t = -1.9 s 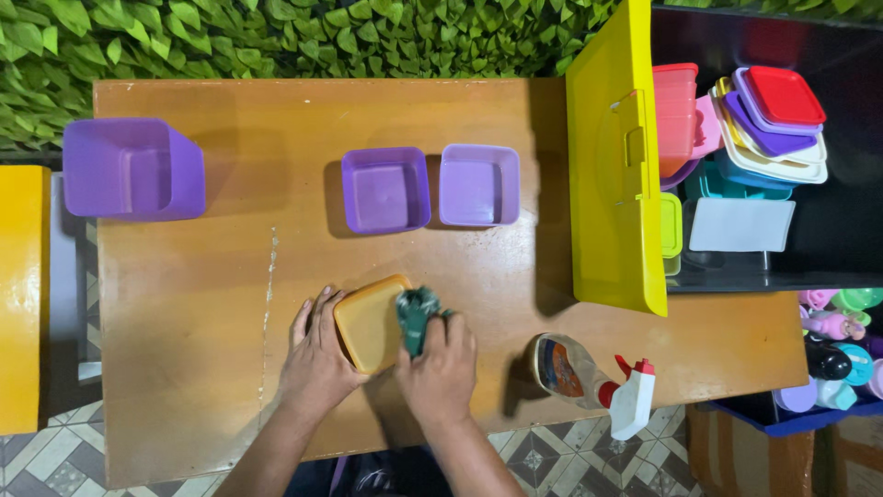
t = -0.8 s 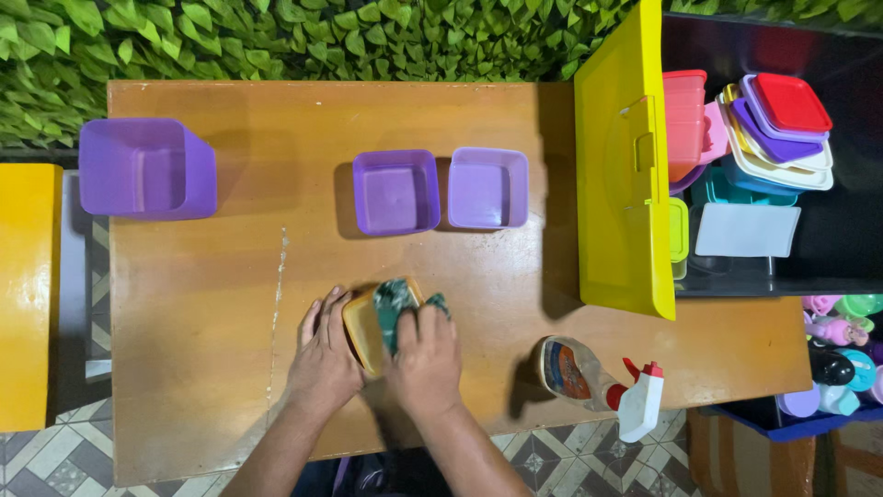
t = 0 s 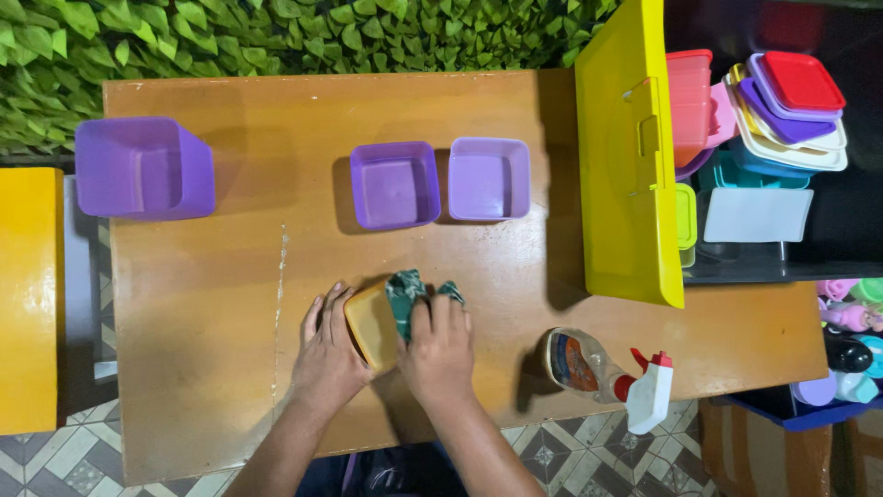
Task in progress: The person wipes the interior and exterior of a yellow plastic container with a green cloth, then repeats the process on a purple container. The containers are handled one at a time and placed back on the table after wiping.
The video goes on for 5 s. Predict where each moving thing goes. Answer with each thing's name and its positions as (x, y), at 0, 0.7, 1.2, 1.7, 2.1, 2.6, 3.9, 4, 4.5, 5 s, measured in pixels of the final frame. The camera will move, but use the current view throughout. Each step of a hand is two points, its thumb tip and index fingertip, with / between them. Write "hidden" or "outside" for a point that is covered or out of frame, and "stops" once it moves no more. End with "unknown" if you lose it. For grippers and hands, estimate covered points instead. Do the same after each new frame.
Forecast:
yellow plastic container: (382, 324) (396, 315) (387, 315) (383, 322) (403, 351) (398, 362) (390, 356) (389, 353) (393, 338) (373, 331)
green checked cloth: (411, 300) (348, 329) (384, 319) (479, 327) (443, 318) (450, 317) (397, 396) (386, 362) (447, 404) (379, 333)
left hand: (384, 345)/(350, 293) (369, 348)/(366, 303) (380, 345)/(357, 289) (392, 369)/(342, 312) (414, 395)/(377, 339) (415, 410)/(370, 313) (396, 386)/(362, 327) (395, 382)/(388, 331) (412, 382)/(351, 307) (395, 376)/(329, 302)
right hand: (400, 339)/(414, 305) (354, 366)/(358, 330) (391, 353)/(394, 319) (468, 335)/(477, 331) (415, 335)/(427, 314) (445, 336)/(462, 307) (402, 434)/(407, 388) (386, 405)/(397, 357) (448, 425)/(462, 394) (386, 377)/(394, 323)

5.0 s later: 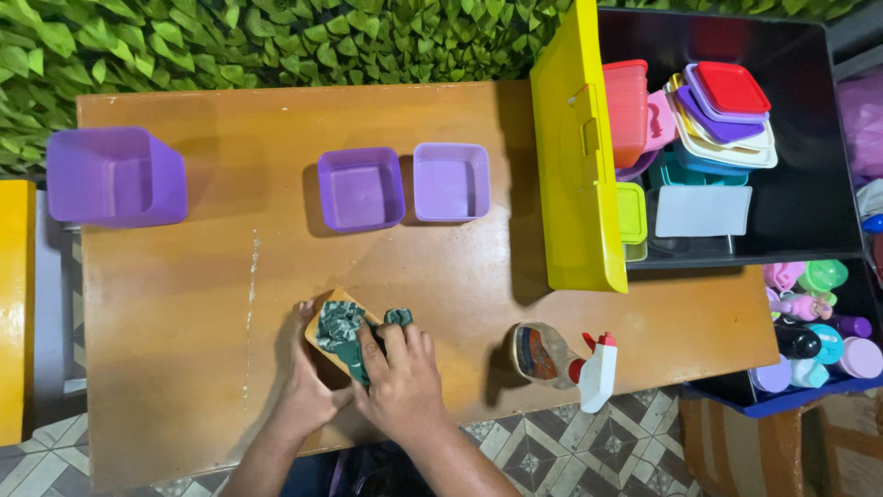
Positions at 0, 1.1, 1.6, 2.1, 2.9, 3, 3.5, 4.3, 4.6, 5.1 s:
yellow plastic container: (345, 335) (336, 333) (322, 333) (345, 335) (325, 328) (331, 331) (348, 331) (349, 330) (366, 330) (355, 328)
green checked cloth: (348, 334) (311, 328) (287, 319) (322, 323) (371, 344) (364, 340) (350, 318) (321, 314) (378, 369) (349, 336)
left hand: (367, 378)/(300, 308) (343, 338)/(346, 330) (339, 354)/(330, 323) (355, 355)/(345, 324) (348, 364)/(294, 312) (346, 362)/(310, 311) (372, 367)/(328, 303) (360, 359)/(332, 310) (373, 360)/(337, 307) (361, 358)/(317, 309)
right hand: (356, 378)/(362, 323) (327, 367)/(325, 317) (294, 361)/(301, 316) (333, 366)/(334, 318) (370, 364)/(385, 340) (361, 357)/(378, 342) (354, 366)/(366, 304) (334, 360)/(330, 309) (384, 404)/(384, 355) (358, 379)/(353, 326)

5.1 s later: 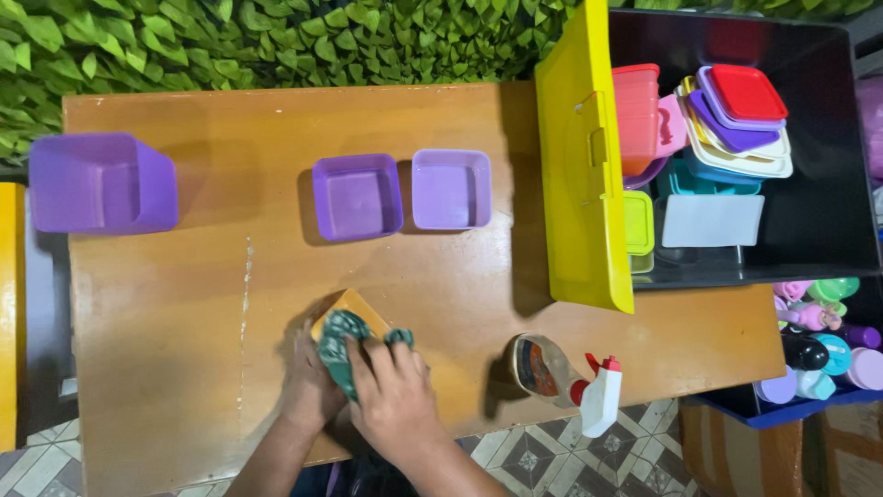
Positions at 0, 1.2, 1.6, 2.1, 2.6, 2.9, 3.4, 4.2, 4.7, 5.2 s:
yellow plastic container: (355, 333) (334, 325) (335, 335) (355, 331) (349, 328) (346, 331) (346, 331) (330, 339) (349, 371) (363, 386)
green checked cloth: (346, 347) (342, 342) (318, 309) (354, 379) (342, 345) (341, 325) (345, 371) (415, 364) (368, 381) (366, 419)
left hand: (360, 362)/(316, 313) (354, 354)/(334, 316) (356, 381)/(328, 306) (363, 355)/(333, 297) (352, 369)/(327, 297) (351, 355)/(320, 293) (360, 367)/(326, 299) (328, 380)/(330, 348) (329, 372)/(359, 363) (326, 363)/(370, 375)
right hand: (355, 390)/(350, 338) (344, 373)/(338, 328) (323, 335)/(327, 291) (370, 408)/(360, 356) (353, 385)/(352, 331) (350, 365)/(348, 309) (364, 408)/(350, 347) (415, 375)/(427, 342) (330, 406)/(336, 374) (329, 443)/(337, 416)

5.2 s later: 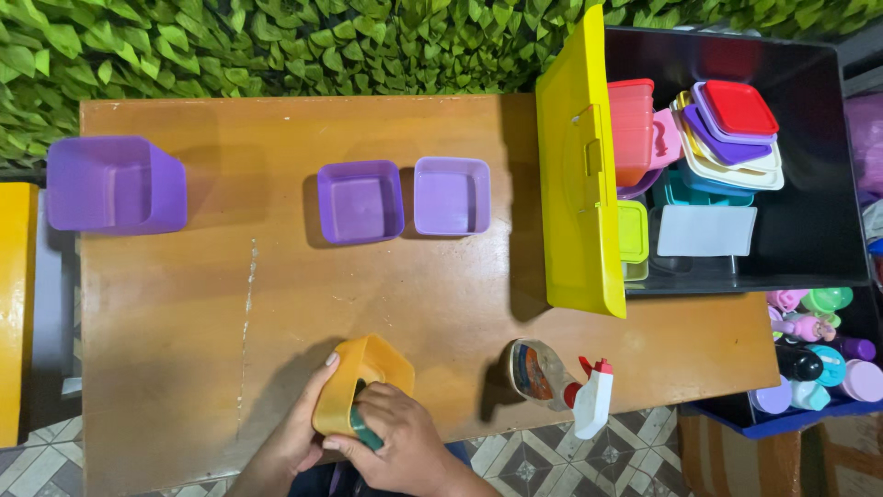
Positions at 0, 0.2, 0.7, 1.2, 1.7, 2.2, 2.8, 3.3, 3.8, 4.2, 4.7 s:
yellow plastic container: (363, 387) (368, 379) (354, 390) (341, 382) (351, 383) (342, 410) (336, 389) (354, 388) (355, 397) (371, 403) (354, 391)
green checked cloth: (366, 418) (395, 388) (358, 426) (357, 405) (372, 415) (337, 436) (381, 426) (404, 352) (384, 349) (388, 340) (417, 392)
left hand: (327, 363)/(370, 377) (314, 389)/(337, 326) (321, 351)/(362, 358) (308, 392)/(331, 339) (299, 376)/(343, 375) (293, 373)/(339, 385) (277, 358)/(331, 350) (282, 368)/(293, 346) (319, 394)/(323, 386) (336, 392)/(342, 371) (322, 383)/(317, 392)
right hand: (328, 440)/(337, 415) (350, 394)/(347, 380) (327, 458)/(327, 419) (326, 405)/(329, 387) (332, 425)/(339, 402) (317, 481)/(324, 438) (358, 442)/(369, 423) (391, 372)/(400, 344) (409, 361)/(375, 355) (414, 372)/(384, 372) (421, 382)/(408, 378)

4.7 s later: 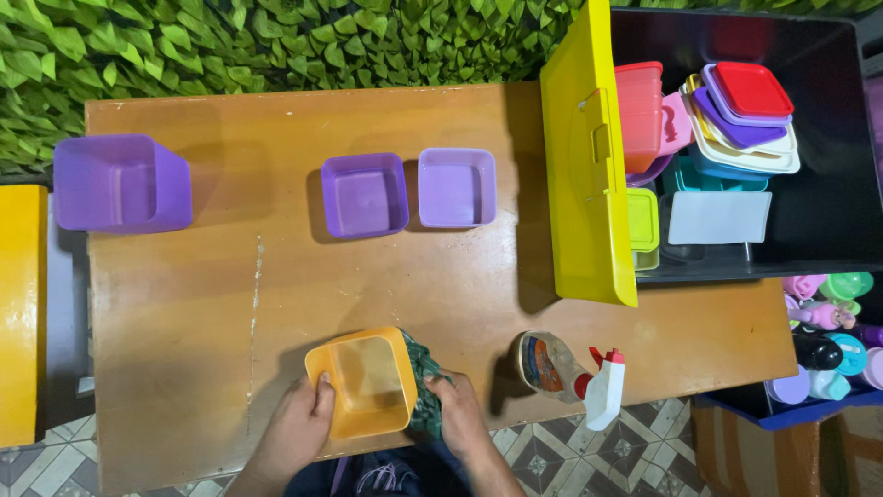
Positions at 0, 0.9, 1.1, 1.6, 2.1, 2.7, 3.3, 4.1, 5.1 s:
yellow plastic container: (362, 384) (341, 374) (339, 378) (333, 377) (337, 377) (308, 374) (188, 350) (193, 348) (133, 183)
green checked cloth: (424, 384) (439, 358) stops
left hand: (329, 376)/(324, 385) (289, 392)/(277, 353) (302, 421)/(278, 376) (318, 420)/(294, 375) (320, 418)/(299, 382) (287, 425)/(273, 390) (162, 400)/(145, 366) (173, 393)/(151, 343) (102, 238)/(96, 212)
right hand: (428, 374)/(414, 370) (370, 403)/(394, 357) (360, 421)/(391, 358) (355, 417)/(380, 357) (362, 415)/(387, 356) (312, 419)/(346, 359) (189, 396)/(225, 338) (194, 387)/(228, 322) (145, 234)/(173, 157)

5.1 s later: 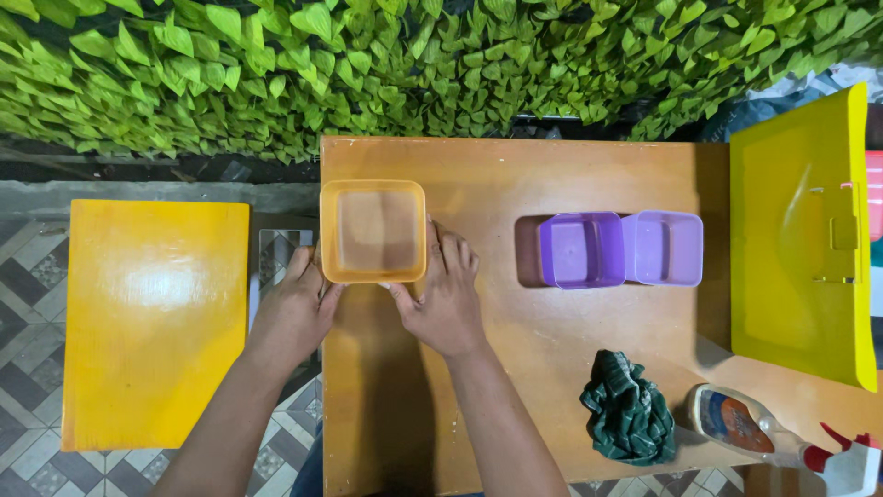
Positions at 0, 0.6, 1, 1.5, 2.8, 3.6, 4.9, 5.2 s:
shallow dark purple container: (581, 250) (581, 250) (581, 250) (581, 250) (581, 250) (581, 250) (598, 255) (581, 316)
left hand: (342, 283)/(335, 257) (352, 286)/(314, 228) (350, 282)/(322, 224) (351, 325)/(325, 289) (450, 419)/(425, 372) (534, 410)/(503, 367) (556, 324)/(547, 285) (527, 370)/(529, 350)
right hand: (389, 284)/(429, 216) (385, 279)/(431, 213) (390, 274)/(429, 214) (416, 311)/(447, 270) (506, 406)/(533, 364) (579, 397)/(598, 354) (607, 315)/(617, 279) (604, 364)/(604, 343)

